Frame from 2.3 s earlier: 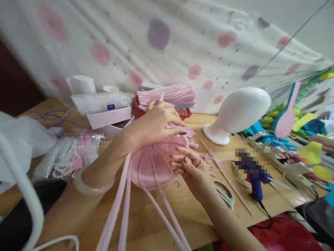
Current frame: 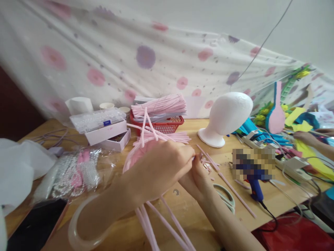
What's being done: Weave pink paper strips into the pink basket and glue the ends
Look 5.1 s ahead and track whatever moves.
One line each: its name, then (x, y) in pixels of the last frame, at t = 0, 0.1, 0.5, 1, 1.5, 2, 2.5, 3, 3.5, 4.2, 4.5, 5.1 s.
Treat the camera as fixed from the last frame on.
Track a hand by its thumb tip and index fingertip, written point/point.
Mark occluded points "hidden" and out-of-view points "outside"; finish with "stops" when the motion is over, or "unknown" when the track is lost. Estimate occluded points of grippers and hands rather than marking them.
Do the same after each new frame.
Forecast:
right hand: (195, 152)/(176, 151) (195, 152)/(178, 150) (202, 156)/(173, 148) (187, 153)/(174, 154) (209, 144)/(178, 144) (199, 145)/(183, 148) (186, 150)/(181, 148) (183, 152)/(180, 153) (147, 131)/(144, 133) (157, 133)/(152, 115) (165, 127)/(159, 121) (185, 123)/(180, 118)

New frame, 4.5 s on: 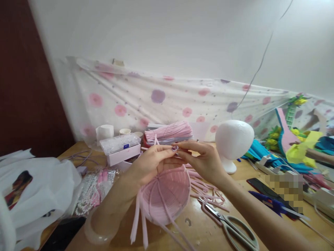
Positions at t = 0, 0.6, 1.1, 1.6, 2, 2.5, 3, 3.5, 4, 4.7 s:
left hand: (182, 150)/(183, 153) (154, 138)/(157, 131) (164, 143)/(168, 136) (184, 160)/(185, 148) (178, 149)/(181, 151) (149, 129)/(148, 146) (170, 140)/(171, 144) (181, 153)/(167, 150) (187, 149)/(182, 157) (185, 149)/(184, 154)
right hand: (175, 151)/(171, 147) (191, 148)/(187, 144) (187, 147)/(182, 143) (187, 143)/(188, 160) (184, 140)/(184, 156) (196, 143)/(184, 144) (213, 137)/(186, 141) (190, 161)/(180, 147) (183, 162)/(177, 159) (183, 156)/(174, 151)

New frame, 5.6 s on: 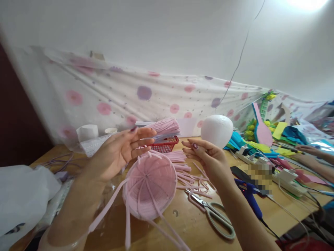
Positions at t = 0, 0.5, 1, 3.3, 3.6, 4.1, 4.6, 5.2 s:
pink woven basket: (150, 185) (150, 185) (150, 185) (157, 191) (159, 192) (155, 188) (153, 183) (153, 183)
left hand: (141, 131)/(151, 132) (145, 138)/(153, 139) (161, 154)/(164, 151) (182, 176)/(183, 181) (180, 175)/(182, 183) (175, 167)/(180, 169) (171, 170)/(176, 167) (186, 196)/(184, 200)

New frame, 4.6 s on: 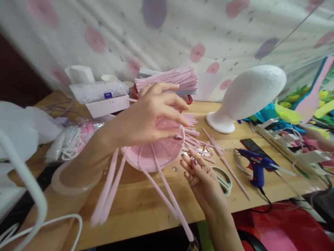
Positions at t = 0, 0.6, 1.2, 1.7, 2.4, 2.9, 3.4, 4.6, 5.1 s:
pink woven basket: (154, 143) (154, 143) (154, 143) (154, 143) (155, 141) (156, 135) (157, 139) (166, 137) (170, 133)
left hand: (180, 131)/(188, 128) (195, 163)/(191, 166) unknown
right hand: (192, 161)/(190, 153) (211, 175)/(199, 157) (234, 195)/(221, 178) (266, 193)/(260, 185) (249, 167)/(254, 177) (256, 175)/(289, 173) (153, 203)/(130, 182) unknown

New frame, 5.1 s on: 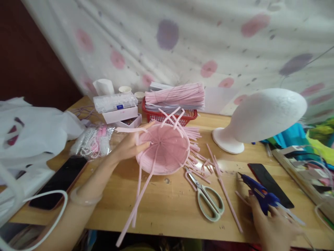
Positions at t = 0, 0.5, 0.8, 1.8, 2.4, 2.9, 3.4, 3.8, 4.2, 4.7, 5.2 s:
pink woven basket: (163, 148) (169, 149) (165, 149) (169, 154) (168, 153) (169, 153) stops
blue hot glue gun: (261, 195) (277, 214) (178, 166) (167, 152) (167, 154) (167, 153) (167, 157) (167, 155) (167, 157) (166, 161) (167, 162)
left hand: (151, 143)/(156, 126) (160, 128)/(167, 129) (154, 132)/(166, 130) (169, 132)/(180, 131) (168, 133)/(179, 133) (170, 136)/(180, 132) (171, 137)/(180, 135) (171, 140)/(181, 136) (172, 141)/(181, 135) (173, 143)/(182, 137) (174, 145)/(183, 139)
right hand: (248, 194)/(258, 209) (258, 206)/(251, 208) (173, 163)/(175, 177) (160, 145)/(163, 159) (160, 149)/(163, 162) (160, 149)/(164, 161) (159, 154)/(163, 166) (160, 152)/(163, 163) (160, 153)/(163, 165) (160, 159)/(166, 176) (160, 160)/(167, 178)

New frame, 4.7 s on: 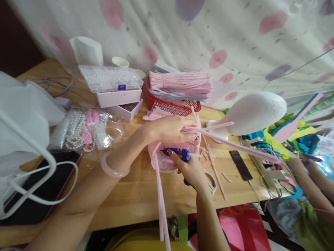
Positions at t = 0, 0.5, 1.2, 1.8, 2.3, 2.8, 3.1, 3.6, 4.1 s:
pink woven basket: (173, 144) (174, 144) (176, 152) (176, 152) (175, 154) (177, 153) (176, 153) stops
blue hot glue gun: (180, 154) (181, 155) (178, 165) (177, 165) (179, 172) (178, 173) (180, 180) (180, 182) hidden
left hand: (194, 137)/(198, 131) (195, 140)/(199, 132) (199, 147)/(201, 146) (199, 148)/(205, 148) (200, 152)/(202, 147) (194, 157)/(201, 155) (196, 158)/(204, 157) (194, 158)/(199, 159) (195, 159)/(199, 158)
right hand: (171, 151)/(177, 167) (172, 152)/(178, 168) (170, 160)/(170, 171) (172, 163)/(169, 163) (174, 169)/(172, 177) (171, 169)/(169, 175) (171, 175)/(173, 187) (171, 178)/(173, 190) unknown

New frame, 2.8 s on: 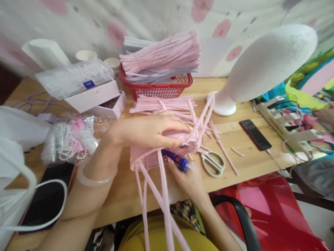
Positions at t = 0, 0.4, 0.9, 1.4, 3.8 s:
blue hot glue gun: (177, 160) (179, 167) (180, 169) hidden (183, 181)
right hand: (167, 158)/(168, 163) (168, 164)/(173, 175) (169, 167)/(174, 178) unknown

